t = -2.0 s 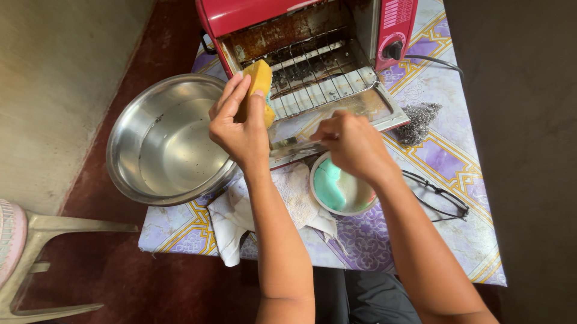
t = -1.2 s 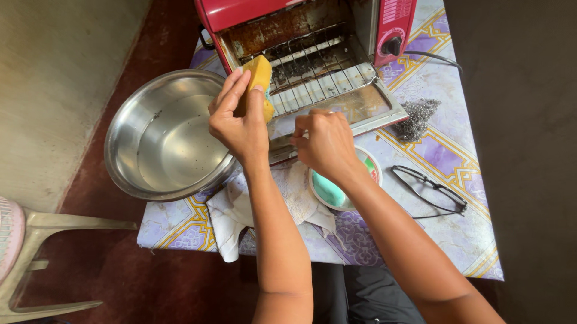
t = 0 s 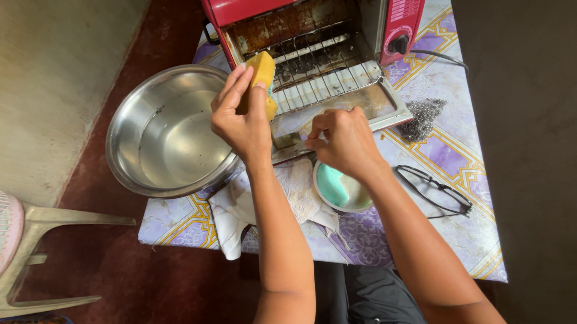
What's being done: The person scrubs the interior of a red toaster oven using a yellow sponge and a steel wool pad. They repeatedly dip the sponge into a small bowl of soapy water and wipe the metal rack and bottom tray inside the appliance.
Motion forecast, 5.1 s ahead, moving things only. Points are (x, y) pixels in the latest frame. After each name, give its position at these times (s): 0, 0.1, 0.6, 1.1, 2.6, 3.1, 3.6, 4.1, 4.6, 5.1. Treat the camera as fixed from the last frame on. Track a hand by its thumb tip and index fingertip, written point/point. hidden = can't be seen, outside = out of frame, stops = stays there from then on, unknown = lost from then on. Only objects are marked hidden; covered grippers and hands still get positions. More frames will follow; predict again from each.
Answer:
yellow sponge: (261, 81) (261, 81) (279, 84) (275, 84) (275, 85) stops
small scrubbing brush: (301, 144) (314, 143) (306, 143) (310, 145) (303, 147) (324, 140) (318, 143) (316, 147) (339, 134) (372, 124)
left hand: (259, 86)/(248, 68) (260, 86)/(249, 68) (278, 88)/(269, 70) stops
right hand: (316, 143)/(320, 137) (322, 142)/(325, 135) (317, 143)/(320, 138) (321, 144)/(322, 138) (317, 144)/(321, 141) (333, 140)/(340, 134) (327, 143)/(333, 140) (326, 148)/(331, 145) (346, 133)/(352, 125) (377, 125)/(382, 119)

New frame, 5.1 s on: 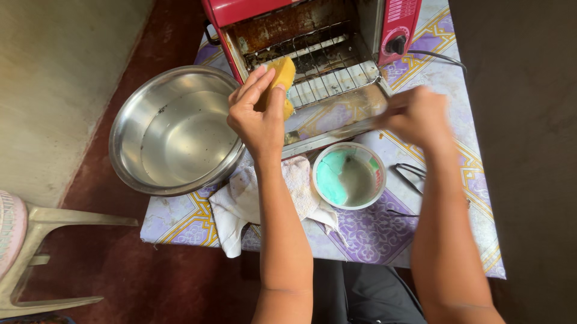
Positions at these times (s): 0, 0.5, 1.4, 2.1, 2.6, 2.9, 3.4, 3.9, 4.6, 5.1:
yellow sponge: (280, 85) (309, 92) (308, 112) (308, 113) (316, 119) (321, 117) (326, 118) (326, 116) (320, 109) (303, 95)
small scrubbing brush: (372, 122) (366, 125) (370, 114) (379, 103) (379, 99) (357, 109) (355, 117) (354, 111) (379, 107) (387, 90)
left hand: (277, 88)/(270, 70) (308, 99)/(304, 83) (313, 115)/(303, 96) (312, 115)/(301, 98) (323, 120)/(311, 107) (327, 119)/(314, 105) (332, 116)/(320, 104) (332, 114)/(320, 101) (323, 108)/(312, 94) (308, 106)/(296, 84)
right hand: (377, 123)/(382, 118) (369, 124)/(376, 120) (372, 118)/(376, 115) (380, 109)/(384, 105) (376, 107)/(378, 107) (349, 116)/(356, 112) (355, 116)/(361, 113) (355, 114)/(364, 112) (376, 107)/(379, 101) (380, 107)/(387, 106)

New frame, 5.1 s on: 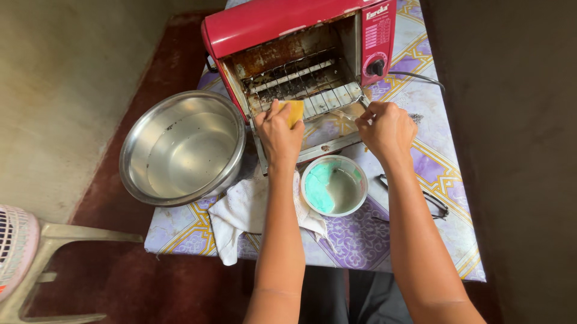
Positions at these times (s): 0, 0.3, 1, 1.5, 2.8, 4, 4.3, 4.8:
small scrubbing brush: (366, 109) (359, 124) (350, 173) (349, 182) (295, 71) (279, 77) stops
left hand: (298, 123)/(286, 104) (302, 114)/(296, 99) (300, 117)/(292, 100) (300, 115)/(291, 102) stops
right hand: (360, 123)/(366, 122) (355, 125)/(358, 123) (361, 171)/(361, 163) (362, 178)/(356, 173) (304, 74)/(302, 66) (291, 74)/(284, 71) (290, 68)/(287, 71) (293, 71)/(284, 72)

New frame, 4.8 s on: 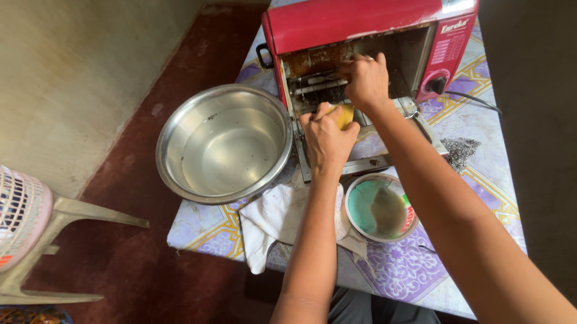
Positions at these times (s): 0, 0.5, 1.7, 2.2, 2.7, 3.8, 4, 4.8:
small scrubbing brush: (334, 76) (323, 81) (330, 80) (337, 85) (338, 80) (344, 80) (358, 83) (359, 80)
right hand: (348, 76)/(337, 75) (330, 78)/(325, 79) (343, 79)/(338, 78) (339, 86)/(334, 83) (354, 79)/(346, 76) (357, 86)/(350, 85) (376, 89)/(371, 88) (370, 83)/(368, 81)

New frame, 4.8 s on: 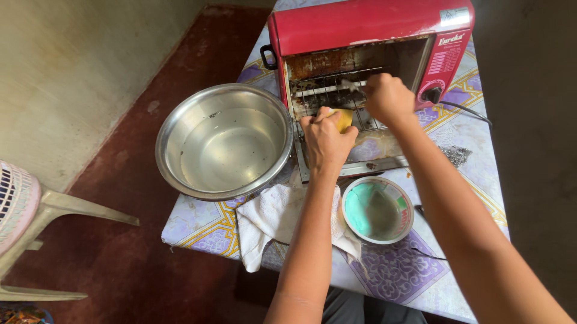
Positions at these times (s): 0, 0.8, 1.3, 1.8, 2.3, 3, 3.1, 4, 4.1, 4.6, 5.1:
small scrubbing brush: (359, 88) (371, 74) (371, 75) (385, 82) (378, 80) (384, 85) (385, 92) (395, 121) (402, 103) (398, 83) (397, 82)
right hand: (370, 91)/(368, 89) (378, 85)/(378, 85) (382, 82)/(371, 76) (400, 92)/(389, 83) (391, 87)/(384, 80) (399, 99)/(390, 90) (398, 102)/(391, 94) (398, 129)/(393, 119) (414, 110)/(407, 101) (403, 100)/(403, 93) (398, 100)/(398, 100)

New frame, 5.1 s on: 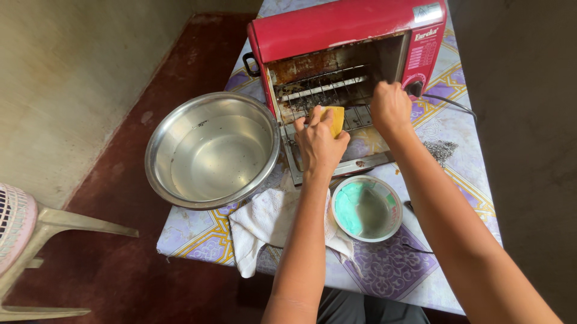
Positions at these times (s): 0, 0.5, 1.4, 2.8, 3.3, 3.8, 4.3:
yellow sponge: (334, 120) (333, 120) (333, 121) (343, 110) (365, 68) (324, 90) (338, 115)
small scrubbing brush: (380, 80) (375, 72) (328, 86) (379, 129) stops
left hand: (342, 133)/(330, 112) (340, 135)/(329, 112) (338, 134)/(330, 114) (348, 123)/(340, 99) (357, 82)/(368, 59) (319, 100)/(321, 90) (333, 117)/(339, 108)
right hand: (383, 97)/(383, 97) (384, 82)/(379, 80) (347, 93)/(332, 82) (391, 142)/(384, 127) stops

